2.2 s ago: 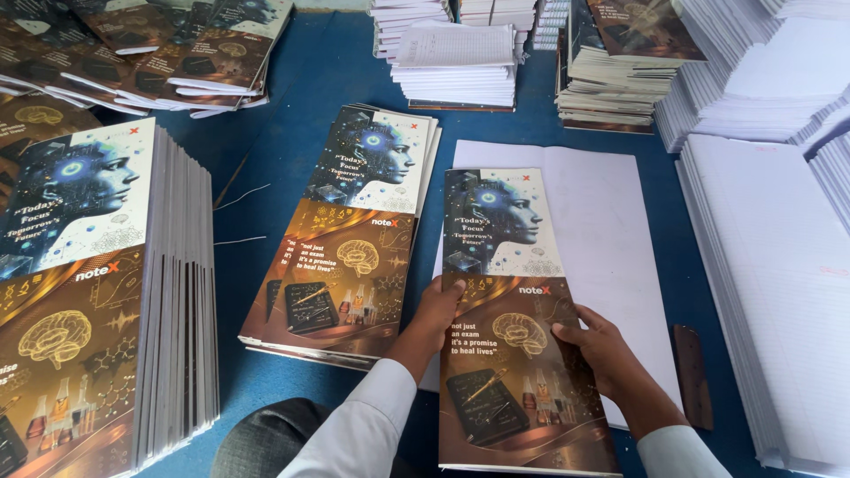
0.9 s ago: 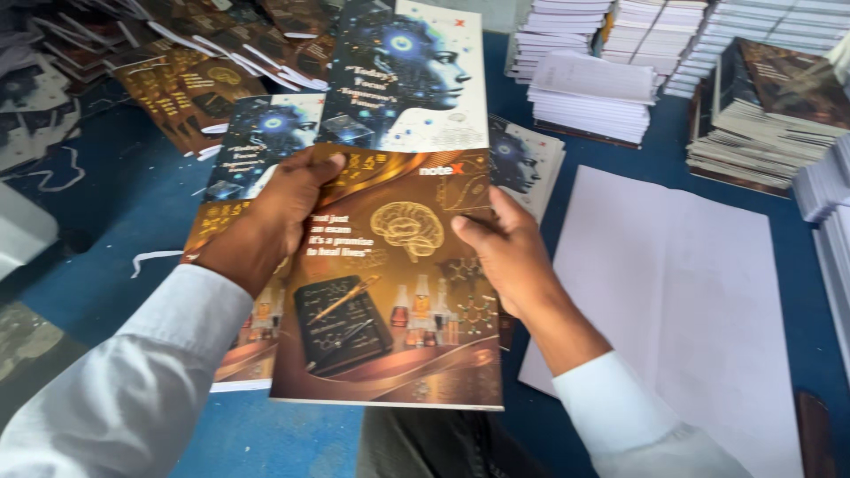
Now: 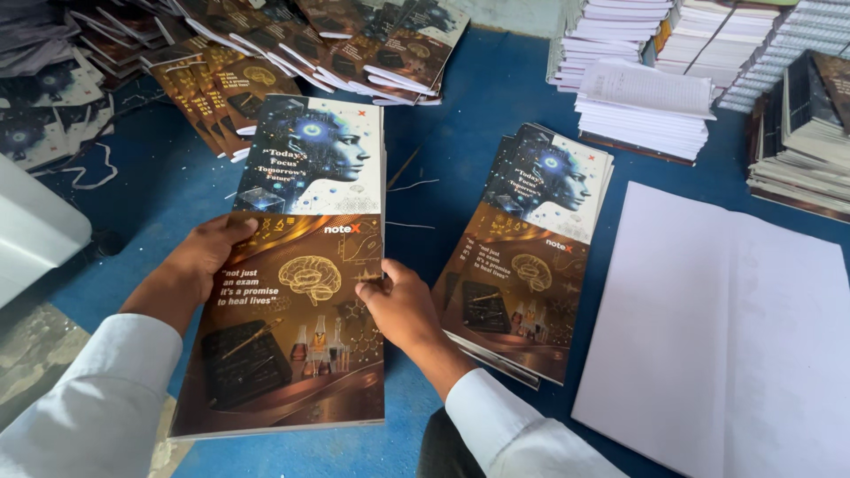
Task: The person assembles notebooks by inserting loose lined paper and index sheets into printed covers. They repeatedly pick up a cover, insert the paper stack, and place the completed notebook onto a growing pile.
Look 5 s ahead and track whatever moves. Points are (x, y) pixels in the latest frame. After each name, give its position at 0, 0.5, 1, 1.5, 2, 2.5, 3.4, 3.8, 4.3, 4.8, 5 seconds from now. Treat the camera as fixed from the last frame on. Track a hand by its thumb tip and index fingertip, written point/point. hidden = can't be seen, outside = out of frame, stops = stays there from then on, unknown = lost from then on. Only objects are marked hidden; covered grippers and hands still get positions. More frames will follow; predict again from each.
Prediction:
left hand: (252, 223)/(257, 224) (258, 224)/(238, 235) (256, 226)/(251, 248) (258, 228)/(237, 247) (313, 210)/(280, 180) (571, 257)/(560, 231) (612, 379)/(597, 364) (617, 379)/(598, 359) (635, 379)/(628, 361) (640, 385)/(639, 374) (639, 385)/(636, 371)
right hand: (361, 286)/(371, 269) (358, 287)/(384, 261) (357, 287)/(381, 257) (352, 292)/(375, 272) (471, 279)/(505, 242) (672, 354)/(688, 321) (724, 453)/(730, 431) (709, 460)/(717, 433) (694, 431)/(690, 425) (675, 431)/(657, 432) (674, 430)/(658, 431)

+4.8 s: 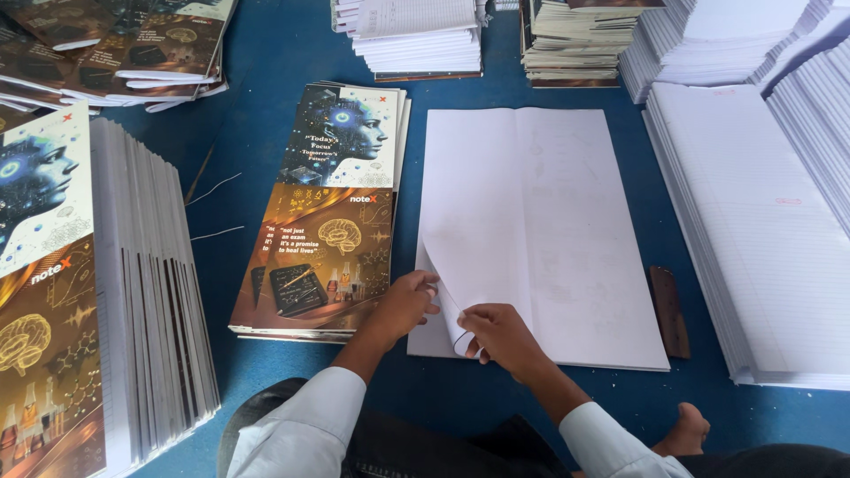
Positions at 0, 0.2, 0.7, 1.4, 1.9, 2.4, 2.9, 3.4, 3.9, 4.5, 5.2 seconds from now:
folded bundle of lined paper: (753, 208) (753, 208) (753, 208) (753, 208) (753, 208) (753, 208) (753, 208) (753, 208) (753, 208) (744, 203) (735, 204)
left hand: (430, 291)/(438, 280) (429, 291)/(435, 279) (431, 295)/(431, 274) (450, 276)/(421, 293) (435, 299)/(427, 282) (441, 295)/(431, 277) (438, 297)/(431, 278) (434, 299)/(426, 281) (438, 297)/(428, 278) stops
right hand: (461, 318)/(459, 324) (463, 317)/(461, 323) (460, 312)/(468, 327) (465, 314)/(470, 321) (503, 287)/(507, 291) (598, 260)/(602, 258) (686, 253)/(692, 232) (713, 241)/(721, 238) (750, 254)/(782, 253) (759, 264)/(830, 275) (752, 270)/(816, 284)

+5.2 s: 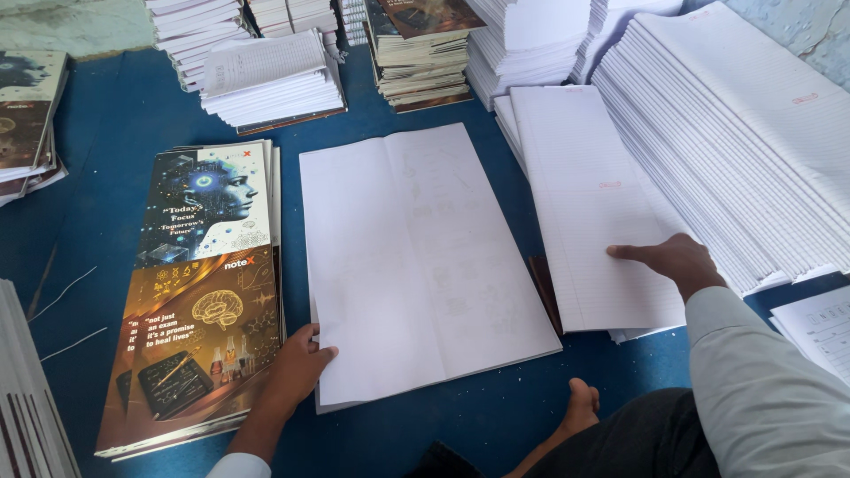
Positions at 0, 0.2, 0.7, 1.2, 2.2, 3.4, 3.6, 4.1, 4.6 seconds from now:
white index sheet: (416, 252) (416, 253) (416, 254) (409, 252) (398, 255) (390, 257) (391, 257) (379, 256) (391, 248)
folded bundle of lined paper: (587, 197) (589, 196) (584, 196) (571, 185) (460, 228) (457, 236) stops
left hand: (334, 349)/(321, 329) (333, 349)/(322, 327) (335, 348)/(325, 327) (330, 341)/(323, 324) (324, 337)/(318, 316) (323, 338)/(319, 316) (323, 338)/(319, 315) (349, 321)/(346, 293) (398, 301)/(391, 273)
right hand: (609, 254)/(660, 253) (620, 249)/(663, 255) (628, 240)/(643, 243) (611, 221)/(617, 206) (496, 253)/(499, 235) (495, 266)/(503, 253) (494, 266)/(502, 255) (496, 267)/(506, 257) (494, 266)/(496, 254)

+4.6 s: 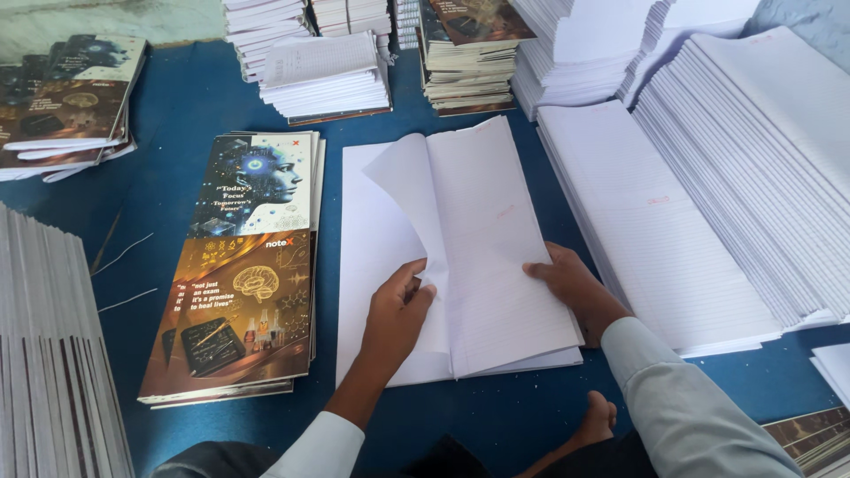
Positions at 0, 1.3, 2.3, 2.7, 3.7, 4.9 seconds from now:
white index sheet: (428, 239) (489, 247) (494, 242) (495, 241) (490, 237) (416, 247)
left hand: (432, 288)/(427, 262) (556, 307)/(552, 288) (453, 300)/(444, 286) (448, 300)/(436, 293) (469, 353)/(463, 354) (425, 313)/(422, 317)
right hand: (526, 266)/(528, 255) (558, 240)/(538, 270) (540, 276)/(542, 288) (548, 271)/(544, 283) (537, 270)/(537, 281) (517, 271)/(528, 277)

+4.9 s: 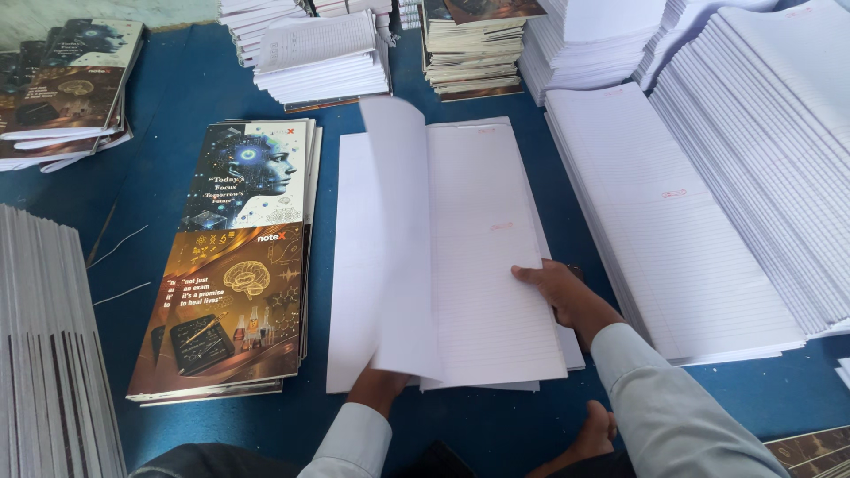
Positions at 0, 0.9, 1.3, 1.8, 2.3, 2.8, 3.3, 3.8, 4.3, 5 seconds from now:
white index sheet: (409, 242) (383, 253) (407, 254) (473, 247) (476, 242) stops
left hand: (417, 311)/(416, 314) (376, 314)/(397, 320) (403, 310)/(405, 308) (460, 332)/(430, 288) (457, 332)/(427, 289) (444, 319)/(438, 315) (451, 315)/(454, 311) (450, 311)/(459, 310) (454, 316)/(455, 312) (459, 325)/(459, 317)
right hand: (514, 268)/(527, 274) (515, 267)/(524, 269) (511, 270)/(520, 271) (523, 252)/(518, 271) (512, 280)/(522, 285) (520, 274)/(529, 285) (518, 274)/(534, 282) (550, 240)/(518, 274) (519, 284)/(532, 298) (527, 282)/(534, 293)

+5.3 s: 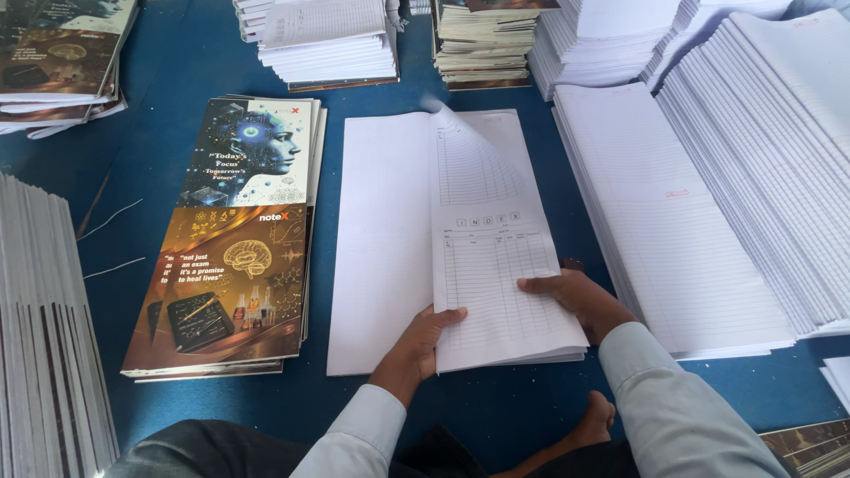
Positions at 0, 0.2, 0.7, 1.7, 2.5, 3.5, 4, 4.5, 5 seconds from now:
white index sheet: (489, 228) (492, 226) (491, 224) (485, 218) (495, 206) (497, 202) (488, 208) (471, 204) (470, 186)
folded bundle of lined paper: (494, 232) (497, 232) (496, 230) (492, 222) (500, 211) (501, 207) (492, 214) (475, 209) (473, 192)
printed noteX cover: (246, 222) (246, 222) (246, 222) (248, 223) (272, 217) (400, 221) (408, 247) (395, 242) (423, 239)
left hand: (466, 312)/(462, 303) (466, 312)/(462, 304) (448, 292)/(449, 302) (314, 306)/(266, 277) (312, 266)/(311, 270) (415, 294)/(420, 287) (392, 276)/(372, 266) (382, 274)/(364, 270) (386, 266)/(371, 261)
right hand: (518, 283)/(531, 286) (525, 283)/(533, 291) (526, 271)/(528, 265) (516, 266)/(519, 256) (522, 256)/(522, 248) (517, 254)/(518, 243) (495, 265)/(495, 258) (483, 264)/(483, 256) (477, 269)/(466, 266)

